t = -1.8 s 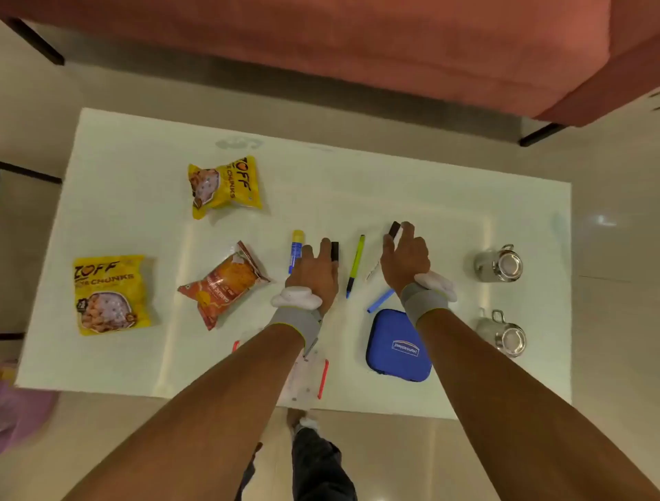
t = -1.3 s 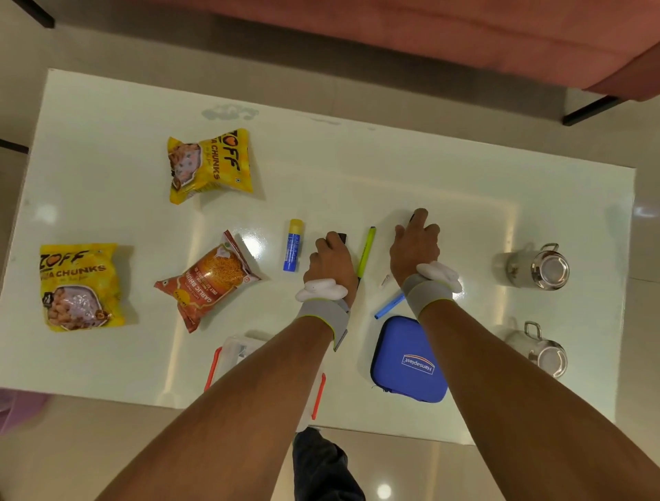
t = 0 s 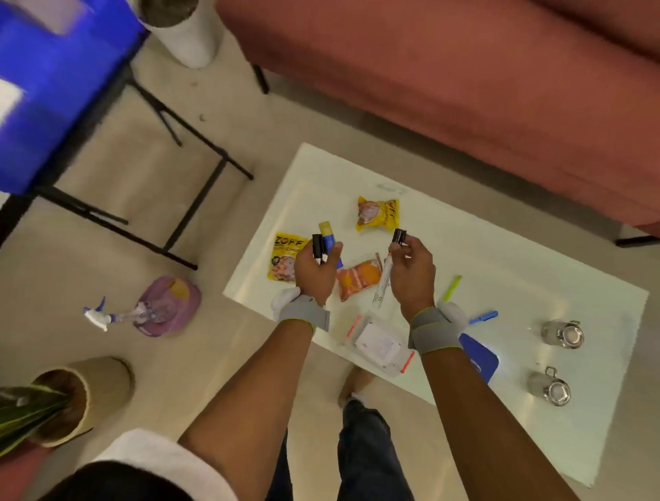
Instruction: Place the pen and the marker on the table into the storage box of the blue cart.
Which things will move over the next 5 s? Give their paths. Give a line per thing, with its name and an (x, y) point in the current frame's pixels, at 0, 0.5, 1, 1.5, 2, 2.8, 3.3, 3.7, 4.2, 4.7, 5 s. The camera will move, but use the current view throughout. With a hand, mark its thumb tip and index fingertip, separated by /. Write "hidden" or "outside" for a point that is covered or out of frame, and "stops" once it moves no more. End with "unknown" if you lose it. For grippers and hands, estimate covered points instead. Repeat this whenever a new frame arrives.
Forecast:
blue glue stick with yellow cap: (330, 243) (119, 186) outside outside outside outside outside outside outside stops
white marker with black cap: (318, 253) (108, 205) outside outside outside outside outside outside outside outside outside
white marker with black cap: (389, 268) (194, 195) (12, 46) outside outside outside stops
left hand: (340, 245)/(335, 252) (119, 183)/(125, 198) outside outside outside outside outside outside outside outside outside
right hand: (393, 249)/(394, 243) (164, 165)/(166, 164) outside outside outside outside outside outside outside outside outside

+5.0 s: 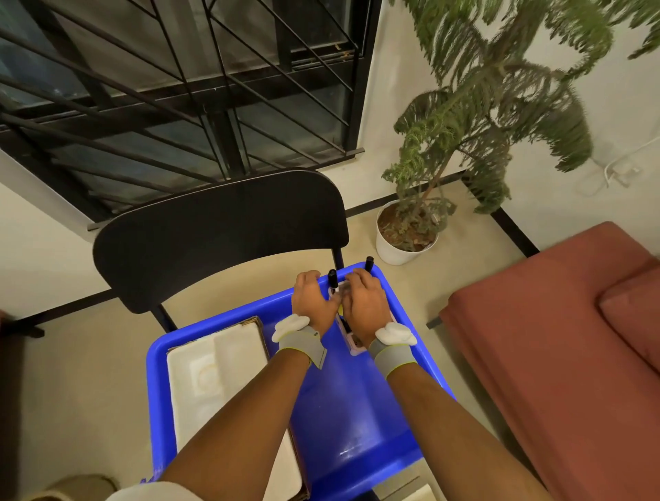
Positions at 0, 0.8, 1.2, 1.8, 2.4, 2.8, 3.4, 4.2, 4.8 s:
left hand: (337, 292)/(322, 277) outside/(391, 468) outside outside outside outside outside outside outside
right hand: (348, 291)/(348, 281) outside outside unknown

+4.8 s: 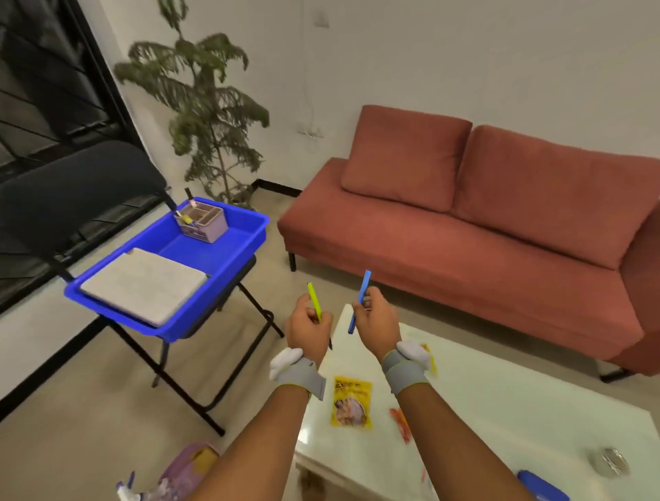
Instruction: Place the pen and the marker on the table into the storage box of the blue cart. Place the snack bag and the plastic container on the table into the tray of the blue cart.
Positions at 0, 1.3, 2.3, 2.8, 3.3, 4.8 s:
lime green pen: (319, 310) (181, 203) (197, 219) (209, 214) stops
blue pen: (360, 301) (209, 189) (211, 205) stops
left hand: (325, 314)/(324, 306) (176, 197)/(163, 181) (197, 212)/(191, 205) (193, 212)/(183, 199) (267, 244)/(261, 220) (408, 363)/(394, 338)
right hand: (353, 300)/(357, 299) (200, 181)/(199, 161) (205, 201)/(203, 195) (217, 213)/(221, 197) (285, 251)/(295, 237) (449, 359)/(455, 341)

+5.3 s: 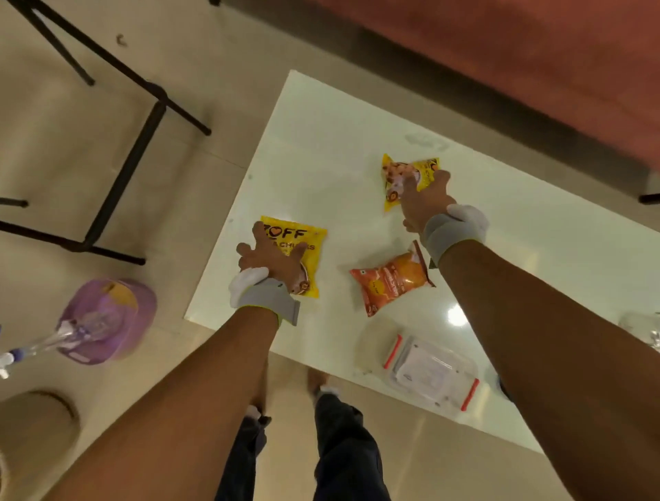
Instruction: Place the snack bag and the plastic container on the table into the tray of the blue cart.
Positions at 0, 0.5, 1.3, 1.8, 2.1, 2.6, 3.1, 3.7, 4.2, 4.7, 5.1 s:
yellow Zoff snack bag: (291, 256) (291, 252) outside hidden hidden hidden outside outside stops
yellow Zoff snack bag: (409, 181) (396, 184) (20, 191) hidden hidden hidden hidden outside outside outside outside
left hand: (305, 246)/(259, 230) (301, 247)/(287, 253) outside unknown
right hand: (401, 177)/(430, 176) (384, 179)/(414, 178) outside unknown

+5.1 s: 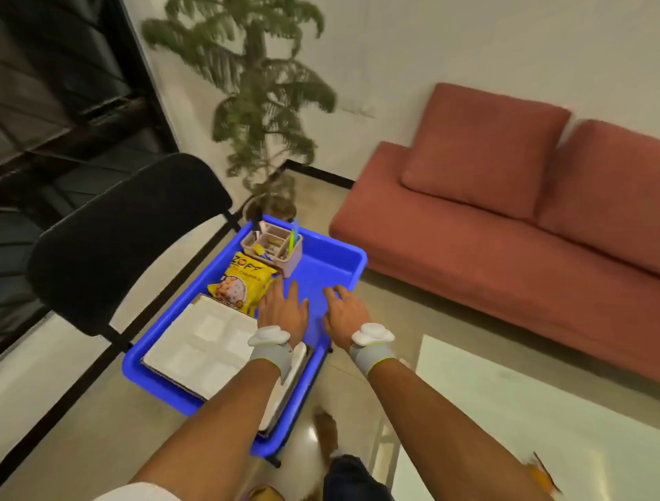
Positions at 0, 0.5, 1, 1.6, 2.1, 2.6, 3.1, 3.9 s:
orange snack bag: (542, 477) (542, 477) (542, 477) (546, 482) (540, 488) (521, 460) (452, 396) (304, 293)
clear plastic container with red clips: outside outside outside outside outside (599, 479) (524, 392) (366, 266)
left hand: (306, 299)/(293, 281) (503, 396)/(494, 369) outside/(610, 492) (548, 499)/(537, 466) outside/(521, 482) (537, 470)/(500, 443) (468, 396)/(427, 368) (312, 295)/(285, 270)
right hand: (328, 312)/(326, 289) (552, 443)/(554, 416) outside outside outside (632, 496)/(638, 500) (566, 400)/(566, 392) (386, 266)/(392, 263)

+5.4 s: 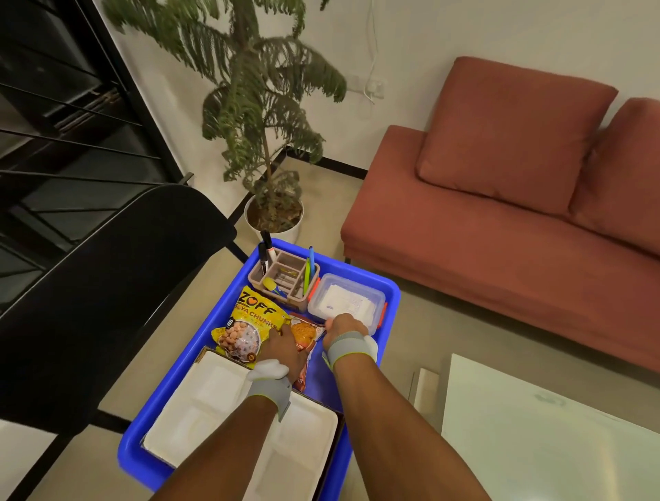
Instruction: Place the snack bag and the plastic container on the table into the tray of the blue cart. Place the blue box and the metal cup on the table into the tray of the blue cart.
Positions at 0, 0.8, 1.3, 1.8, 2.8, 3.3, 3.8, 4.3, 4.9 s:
orange snack bag: (299, 349) (303, 343) (308, 363) stops
left hand: (307, 347)/(285, 327) (320, 348)/(295, 326) (459, 432)/(433, 396) outside outside outside outside outside outside
right hand: (330, 328)/(337, 322) (357, 337)/(352, 338) (504, 447)/(499, 429) outside outside outside outside outside outside

